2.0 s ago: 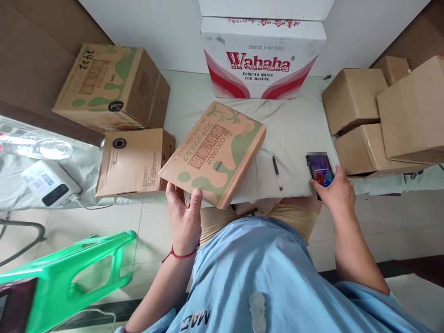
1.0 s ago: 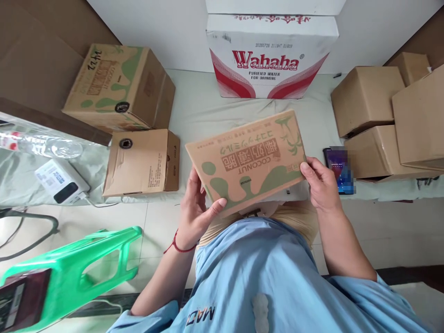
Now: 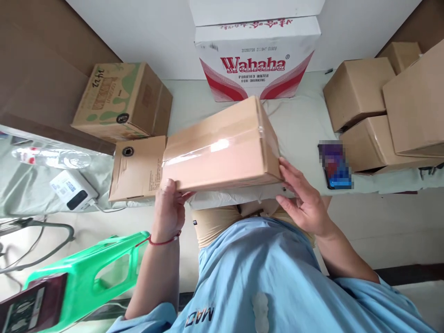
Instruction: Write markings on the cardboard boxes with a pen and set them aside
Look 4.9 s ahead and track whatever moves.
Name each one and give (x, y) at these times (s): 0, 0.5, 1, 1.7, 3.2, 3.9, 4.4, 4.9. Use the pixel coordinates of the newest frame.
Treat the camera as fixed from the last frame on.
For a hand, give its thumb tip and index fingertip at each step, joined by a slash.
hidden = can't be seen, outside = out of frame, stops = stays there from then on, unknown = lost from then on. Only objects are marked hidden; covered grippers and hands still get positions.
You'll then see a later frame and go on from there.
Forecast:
green-printed coconut cardboard box: (222, 148) (220, 150) (230, 163) (230, 164) (266, 147) (235, 148) (235, 158) (198, 154)
left hand: (161, 179)/(182, 176) (148, 180)/(174, 177) (159, 191)/(171, 187) (133, 198)/(170, 184) unknown
right hand: (278, 198)/(281, 167) (278, 205)/(273, 192) (283, 188)/(278, 166) (291, 192)/(288, 167) (297, 182)/(306, 153) (285, 181)/(286, 151) (287, 168)/(279, 159) (264, 171)/(260, 178)

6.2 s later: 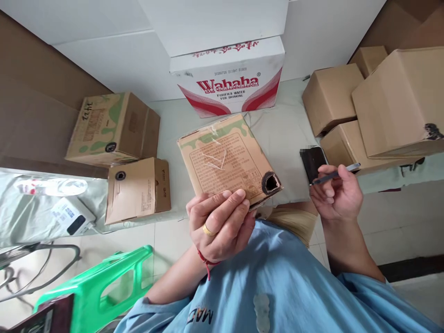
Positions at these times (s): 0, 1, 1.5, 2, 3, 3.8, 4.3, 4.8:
black and clear pen: (335, 174) (348, 167) (334, 191) (332, 192) (337, 191) (350, 192) (352, 212) (380, 200)
left hand: (246, 206)/(248, 206) (251, 200)/(262, 188) (245, 205)/(255, 198) (246, 203)/(256, 200) (249, 204)/(262, 201) (245, 203)/(256, 199) stops
right hand: (340, 164)/(321, 171) (301, 165)/(297, 162) (286, 182)/(285, 172) (278, 182)/(275, 176) (285, 181)/(283, 173) (293, 182)/(291, 178) (291, 195)/(288, 193) (318, 181)/(315, 172)

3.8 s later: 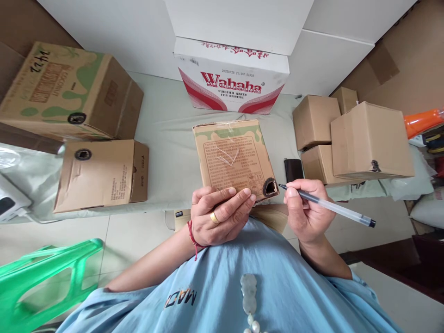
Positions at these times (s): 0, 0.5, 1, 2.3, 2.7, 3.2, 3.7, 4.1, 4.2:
green-printed coconut cardboard box: (234, 163) (233, 163) (234, 163) (240, 135) (245, 125) (241, 123) stops
black smartphone: (293, 171) (293, 171) (293, 171) (293, 171) (293, 171) (294, 176) (287, 181) (289, 180) (286, 182)
black and clear pen: (327, 204) (327, 219) (343, 212) hidden hidden (266, 178) stops
left hand: (242, 204)/(254, 202) (242, 204)/(256, 201) (242, 204)/(254, 201) (227, 178)/(228, 161) (232, 162)/(239, 147) (238, 168)/(252, 165) stops
right hand: (285, 190)/(284, 187) (283, 201)/(282, 200) (304, 192)/(303, 185) (248, 172)/(252, 155) (258, 164)/(262, 144) (286, 187)/(303, 180) (279, 192)/(294, 183) (273, 195)/(293, 179) (263, 197)/(290, 178)

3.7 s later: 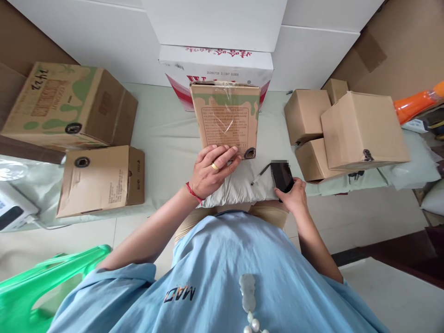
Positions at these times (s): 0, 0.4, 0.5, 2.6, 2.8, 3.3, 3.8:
green-printed coconut cardboard box: (226, 121) (226, 121) (225, 122) hidden (148, 121) (143, 122) (137, 120)
black smartphone: (282, 176) (277, 173) (271, 176) (292, 178) stops
right hand: (275, 188)/(290, 178) (265, 190)/(285, 173) (254, 193)/(279, 172) (281, 189)/(300, 180) stops

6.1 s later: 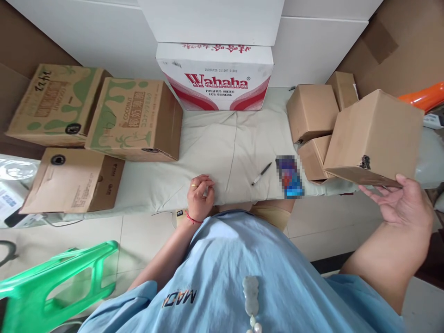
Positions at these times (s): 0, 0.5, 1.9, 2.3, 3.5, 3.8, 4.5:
plain cardboard box with torn black corner: (375, 139) (372, 140) (230, 169) (233, 174) (224, 171) (222, 170) (235, 172)
left hand: (209, 187)/(215, 186) (212, 187)/(216, 186) (181, 189)/(193, 175) unknown
right hand: (388, 174)/(390, 172) (402, 164)/(372, 159) (260, 181)/(259, 179) (265, 186)/(262, 180) (266, 191)/(263, 174) (254, 194)/(241, 180) (279, 182)/(273, 171)

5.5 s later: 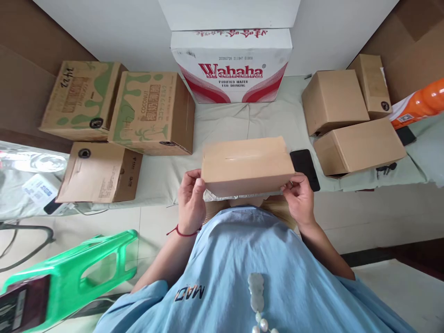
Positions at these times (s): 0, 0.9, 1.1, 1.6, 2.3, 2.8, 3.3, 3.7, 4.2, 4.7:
black and clear pen: hidden (279, 164) (279, 164) (281, 165) (311, 165) (295, 183) (284, 187) (280, 193) stops
plain cardboard box with torn black corner: (248, 166) (230, 166) (224, 168) stops
right hand: (281, 186)/(288, 183) (274, 184)/(268, 190) (280, 179)/(269, 175) (279, 172)/(275, 171) (295, 158)/(295, 158) (300, 171)/(282, 178) (270, 182)/(270, 181) (267, 185)/(265, 186) (265, 187)/(263, 190) (267, 185)/(267, 187)

